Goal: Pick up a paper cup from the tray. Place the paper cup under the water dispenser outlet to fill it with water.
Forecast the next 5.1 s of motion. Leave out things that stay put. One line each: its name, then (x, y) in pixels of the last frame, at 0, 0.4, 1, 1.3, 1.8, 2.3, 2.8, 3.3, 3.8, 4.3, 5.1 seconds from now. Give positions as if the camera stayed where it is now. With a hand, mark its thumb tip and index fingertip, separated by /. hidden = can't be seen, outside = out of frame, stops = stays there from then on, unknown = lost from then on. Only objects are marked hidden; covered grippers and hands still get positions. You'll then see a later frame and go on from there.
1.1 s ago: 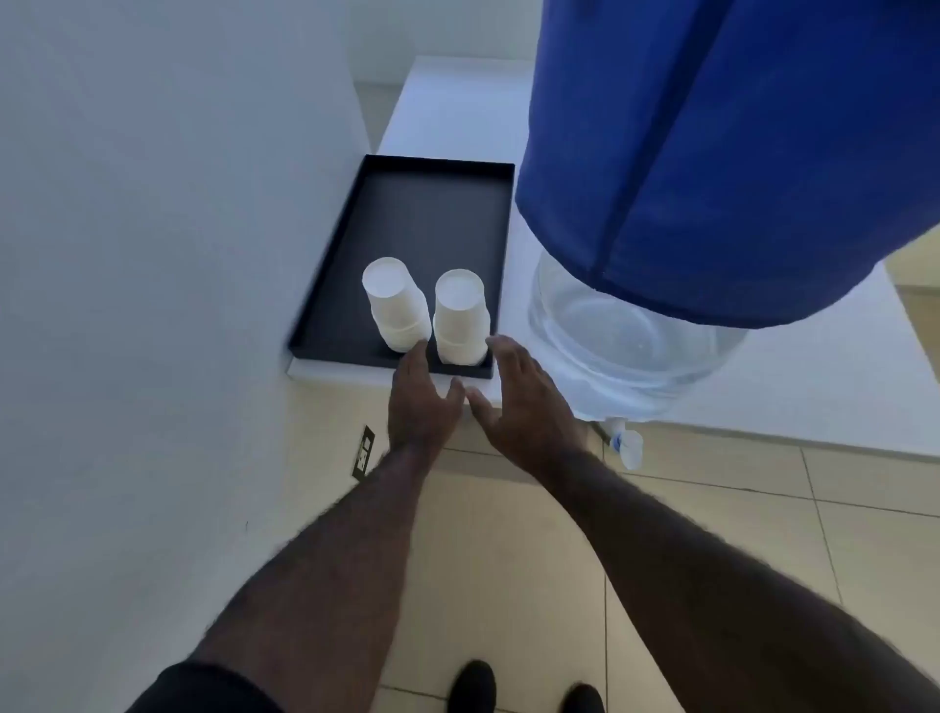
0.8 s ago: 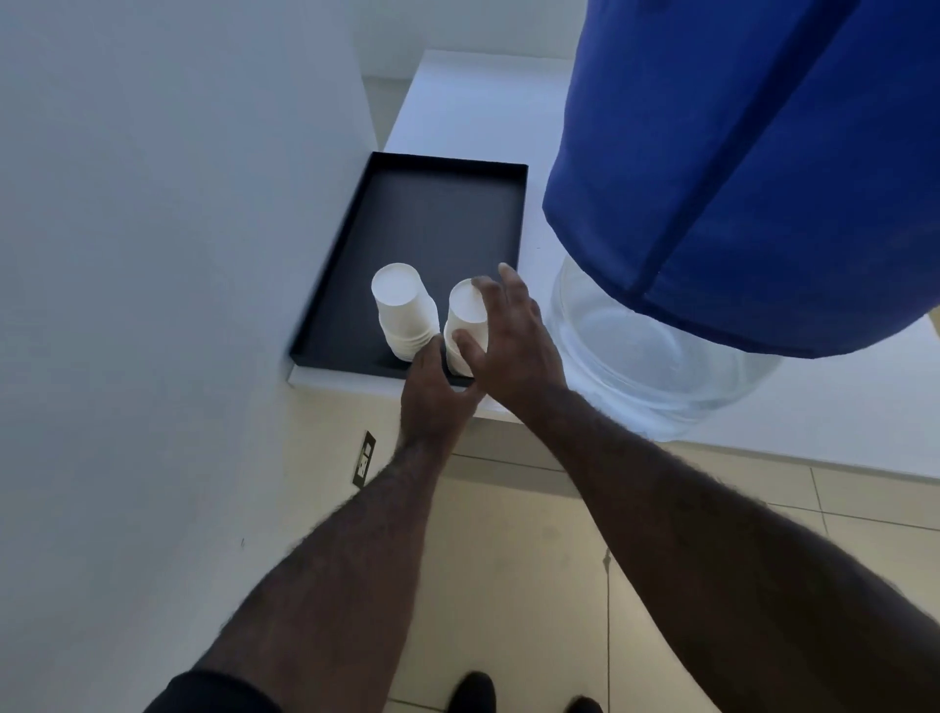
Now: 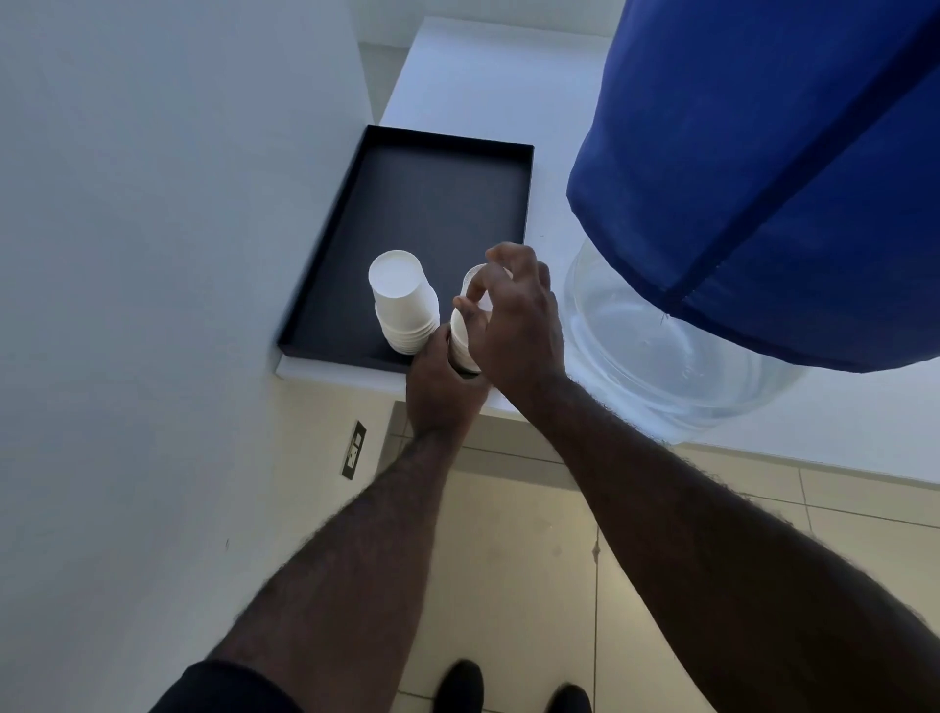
white paper cup: (474, 293) (479, 289) (470, 291) (468, 258) (499, 280) (509, 386) (585, 481) (632, 503) (647, 482) stops
left hand: (496, 355)/(466, 332) (503, 361)/(445, 317) (495, 355)/(452, 318) (499, 361)/(449, 318) (456, 348)/(425, 319) (548, 404)/(488, 343) (633, 533)/(598, 416) (663, 526)/(660, 458) (651, 503)/(659, 475) (669, 490)/(668, 468) (680, 462)/(670, 448)
right hand: (462, 303)/(476, 298) (465, 286)/(482, 284) (465, 288)/(479, 284) (474, 237)/(492, 240) (564, 278)/(559, 290) (546, 410)/(561, 368) (557, 506)/(588, 456) (603, 525)/(647, 494) (612, 494)/(648, 463) stops

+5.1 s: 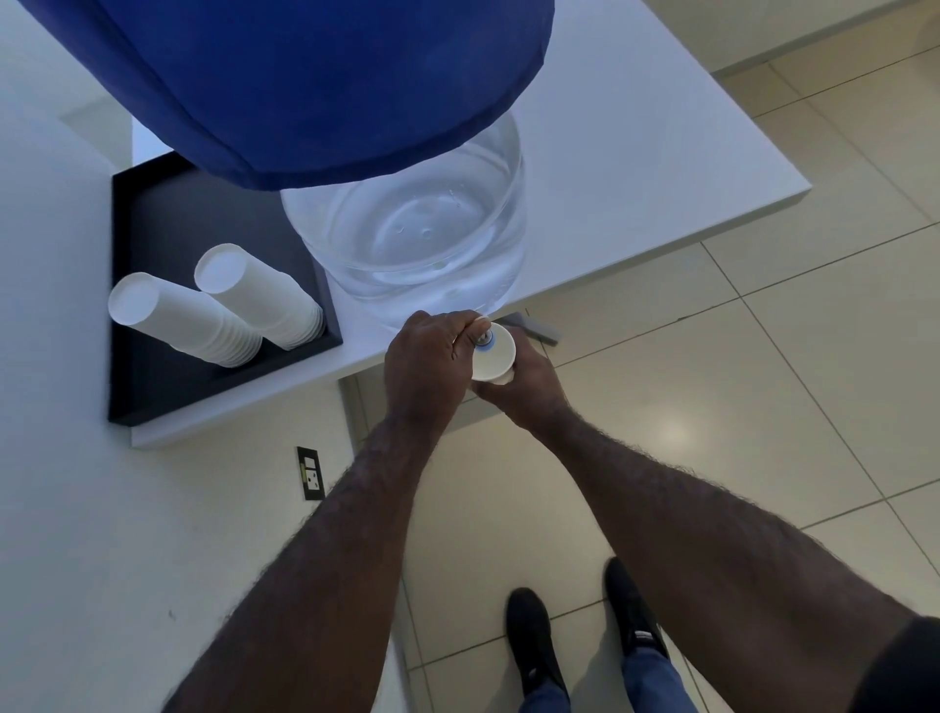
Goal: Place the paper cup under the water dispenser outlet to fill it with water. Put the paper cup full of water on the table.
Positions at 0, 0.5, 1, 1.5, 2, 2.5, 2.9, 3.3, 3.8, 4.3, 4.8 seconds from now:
white paper cup: (493, 354) (492, 354) (492, 354) (492, 355) (492, 355) (496, 355) (497, 361) (503, 373) (543, 361) (575, 250) (580, 207)
left hand: (478, 318)/(472, 310) (478, 318)/(471, 308) (480, 317)/(472, 308) (479, 315)/(470, 306) (478, 315)/(469, 305) (479, 336)/(479, 324) (478, 364)/(484, 339) (488, 366)/(484, 341) stops
right hand: (466, 381)/(485, 335) (466, 382)/(485, 335) (465, 383)/(484, 336) (462, 382)/(483, 335) (464, 382)/(484, 336) (464, 383)/(485, 338) (465, 386)/(485, 341) (471, 397)/(494, 356) (520, 387)/(549, 339) (545, 282)/(594, 238) (552, 236)/(598, 202)

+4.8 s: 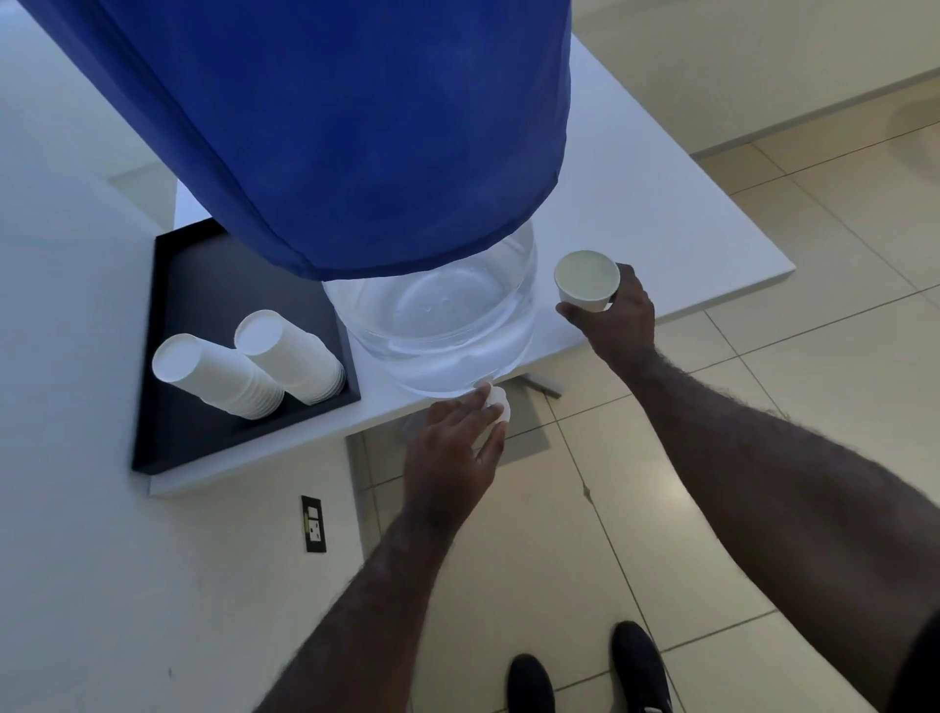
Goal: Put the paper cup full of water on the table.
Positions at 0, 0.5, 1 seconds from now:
right hand: (560, 307)/(602, 277) (563, 307)/(602, 281) (559, 334)/(617, 287)

